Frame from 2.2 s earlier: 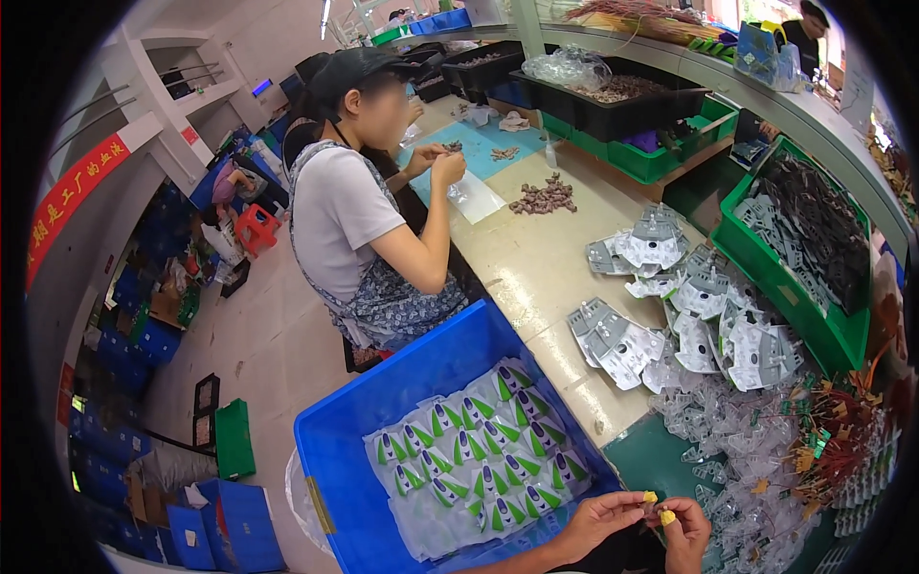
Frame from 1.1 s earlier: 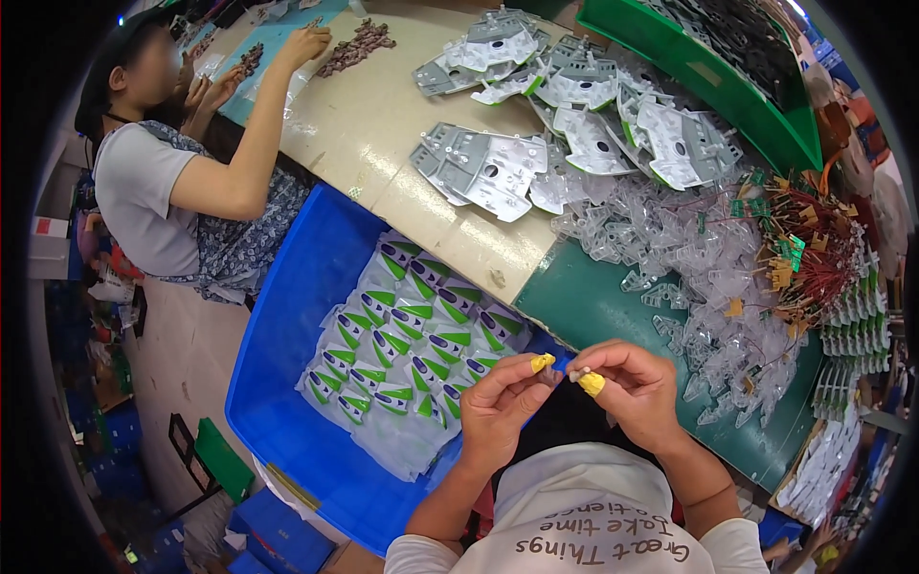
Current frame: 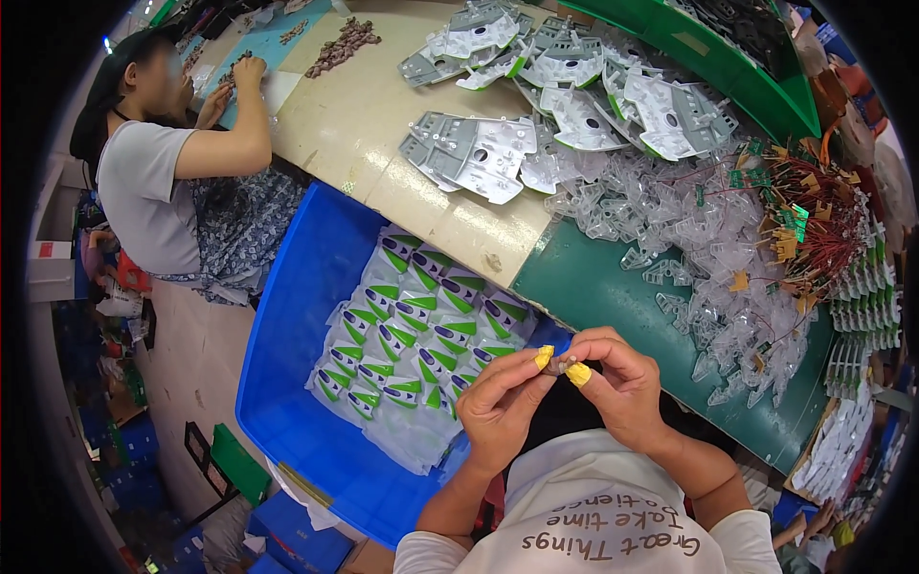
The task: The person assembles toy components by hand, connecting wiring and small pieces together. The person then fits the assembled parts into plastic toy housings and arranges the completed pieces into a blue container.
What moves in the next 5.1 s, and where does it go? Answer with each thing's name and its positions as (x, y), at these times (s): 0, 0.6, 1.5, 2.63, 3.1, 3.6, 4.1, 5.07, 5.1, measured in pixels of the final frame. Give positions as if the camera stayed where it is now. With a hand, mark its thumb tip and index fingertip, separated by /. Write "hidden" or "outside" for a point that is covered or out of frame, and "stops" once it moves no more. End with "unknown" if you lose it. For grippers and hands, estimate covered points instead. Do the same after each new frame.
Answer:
small brown toy figure body: (556, 366) (527, 364) (506, 362) (515, 364) (519, 358) (520, 352) (520, 353) (495, 352) (495, 353)
tiny gray toy part: (570, 362) (544, 361) (531, 366) hidden hidden hidden hidden hidden hidden
left hand: (546, 380)/(540, 361) (529, 380)/(507, 350) (493, 371)/(494, 340) (513, 378)/(501, 348) (503, 362)/(509, 338) (506, 361)/(510, 332) (507, 361)/(507, 336) (480, 360)/(488, 335) (478, 360)/(486, 336)
right hand: (571, 375)/(566, 359) (556, 360)/(546, 350) (541, 377)/(535, 358) (541, 375)/(535, 358) (544, 373)/(539, 350) (545, 365)/(538, 345) (546, 356)/(534, 350) (556, 351)/(540, 336) (554, 353)/(539, 337)

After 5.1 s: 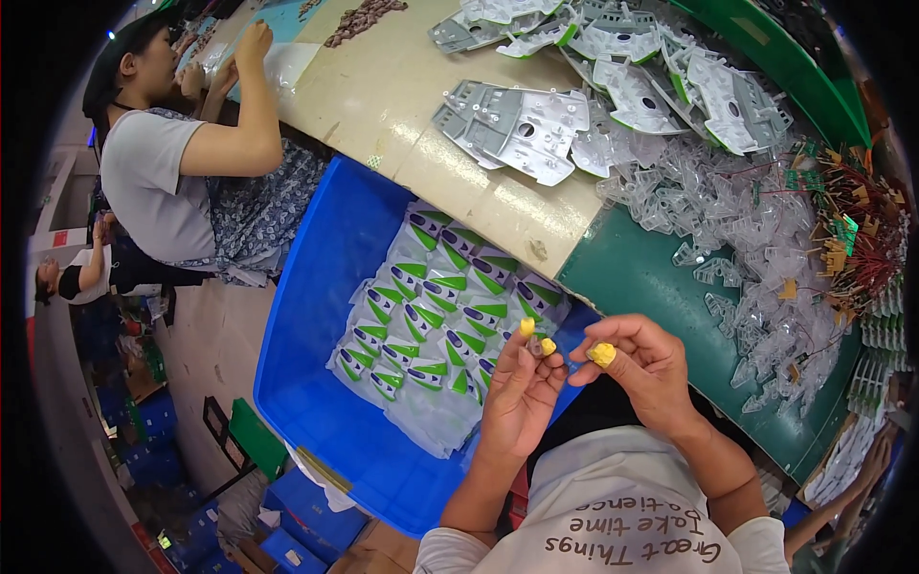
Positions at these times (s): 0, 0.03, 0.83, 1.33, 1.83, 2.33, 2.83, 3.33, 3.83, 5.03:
small brown toy figure body: (536, 347) (535, 348) (552, 365) (556, 360) (559, 360) (558, 365) (551, 355) (547, 350) (549, 340) (546, 364)
tiny gray toy part: hidden hidden (569, 365) (567, 361) (567, 364) (567, 370) (561, 359) (557, 355) (567, 343) (557, 367)
left hand: (519, 355)/(529, 328) (517, 355)/(526, 329) (540, 379)/(541, 348) (542, 375)/(546, 345) (551, 373)/(545, 348) (553, 373)/(550, 353) (544, 369)/(529, 338) (538, 366)/(527, 332) (537, 355)/(533, 324) (539, 371)/(532, 349)
right hand: (603, 351)/(586, 333) (601, 354)/(585, 335) (584, 362)/(569, 355) (580, 366)/(575, 350) (588, 376)/(580, 355) (584, 375)/(579, 355) (579, 366)/(573, 349) (572, 363)/(568, 347) (581, 352)/(575, 335) (577, 376)/(568, 354)

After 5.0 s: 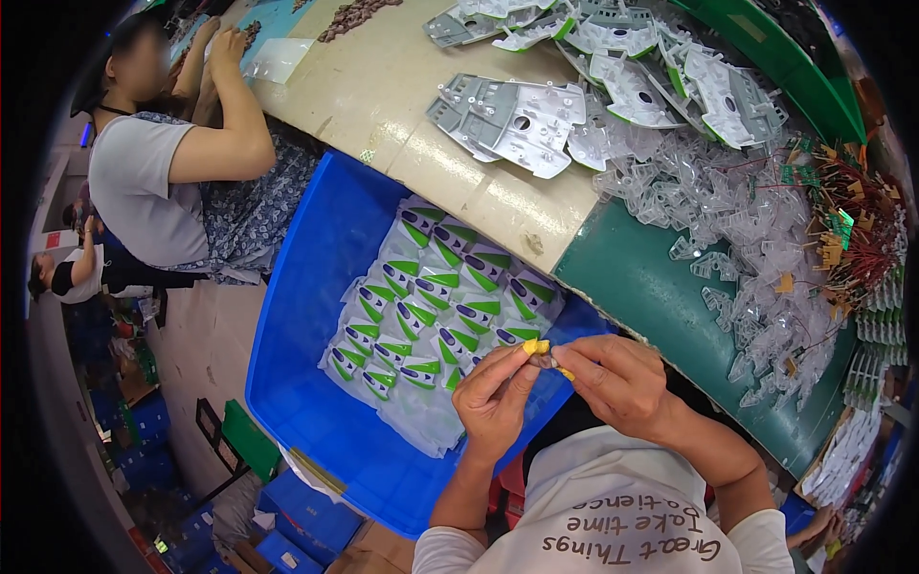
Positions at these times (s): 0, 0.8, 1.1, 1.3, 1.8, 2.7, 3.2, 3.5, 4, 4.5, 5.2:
small brown toy figure body: (543, 360) (528, 321) (533, 319) (532, 317) (526, 324) (500, 305) (496, 312) (495, 317) (490, 339) (506, 339) (502, 335)
tiny gray toy part: (554, 363) (545, 329) (542, 318) (540, 320) (535, 325) (520, 316) (510, 311) (512, 315) (509, 329) (517, 332) (529, 331)
left hand: (536, 367)/(528, 345) (516, 328)/(513, 307) (520, 328)/(519, 307) (522, 327)/(521, 305) (516, 337)/(514, 314) (494, 323)/(485, 293) (485, 331)/(480, 295) (472, 328)/(483, 298) (466, 338)/(494, 320) (481, 333)/(499, 315) (503, 349)/(484, 312)
right hand: (574, 372)/(566, 350) (548, 327)/(538, 318) (551, 325)/(539, 318) unknown

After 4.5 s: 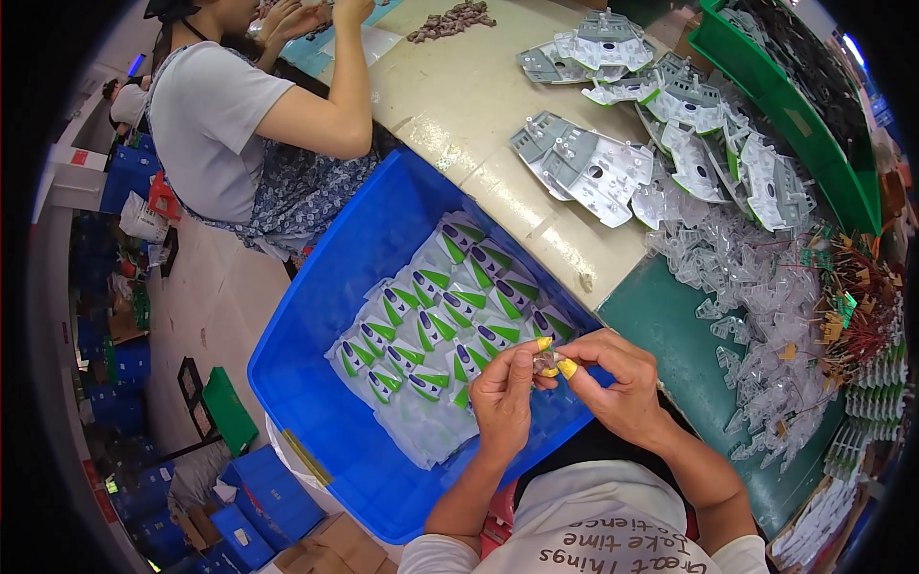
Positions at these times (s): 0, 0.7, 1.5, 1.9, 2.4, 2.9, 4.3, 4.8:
tiny gray toy part: (557, 357) (566, 359) (569, 371) stops
left hand: (522, 353)/(539, 340) (540, 371)/(528, 335) (545, 373)/(537, 343) stops
right hand: (571, 365)/(567, 350) (582, 368)/(578, 354) (587, 377)/(582, 366) (584, 380)/(581, 366) (585, 380)/(583, 365) (585, 380)/(583, 362) (584, 387)/(579, 371) (589, 389)/(579, 372)

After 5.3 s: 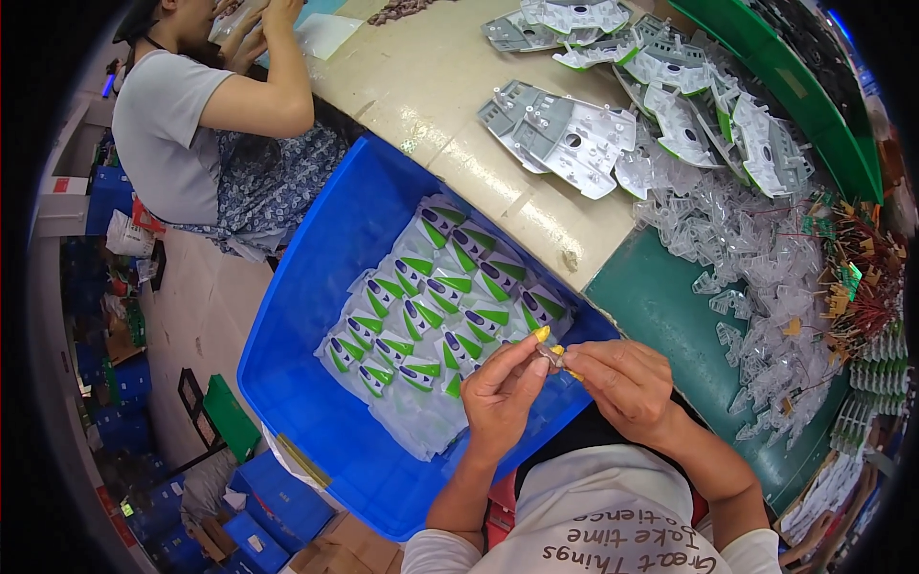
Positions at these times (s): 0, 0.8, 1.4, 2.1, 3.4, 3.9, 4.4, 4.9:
small brown toy figure body: (550, 356) (554, 359) (551, 363) (547, 363) (554, 325) (571, 318) stops
tiny gray toy part: (560, 363) (566, 364) (569, 368) (561, 369) (561, 332) (575, 326) stops
left hand: (541, 367)/(537, 335) (546, 369)/(542, 339) (538, 370)/(537, 338) (541, 374)/(531, 345) (546, 331)/(535, 304) (564, 327)/(561, 304) stops
right hand: (583, 373)/(575, 360) (583, 374)/(579, 355) (579, 377)/(576, 361) (577, 379)/(578, 365) (574, 338)/(571, 329) (585, 332)/(582, 325) stops

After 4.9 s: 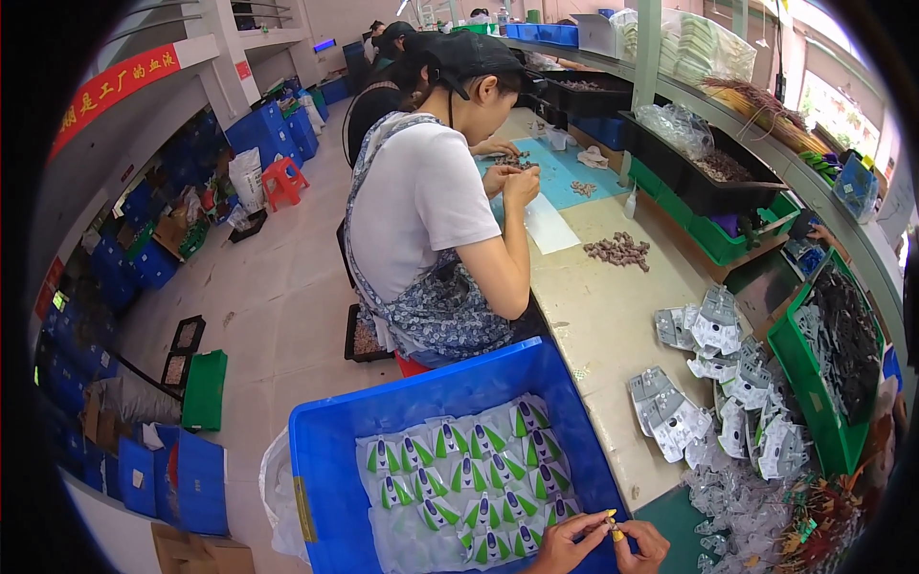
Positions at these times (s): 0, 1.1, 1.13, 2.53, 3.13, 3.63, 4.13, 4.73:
small brown toy figure body: (610, 524) (592, 515) (593, 514) (585, 509) (588, 513) (583, 509) (552, 458) hidden
left hand: (605, 528)/(606, 511) (588, 519)/(594, 504) (586, 516)/(593, 503) (574, 513)/(581, 498) (578, 519)/(581, 504) (573, 517)/(578, 499) (544, 461)/(547, 448) (425, 358)/(424, 351)

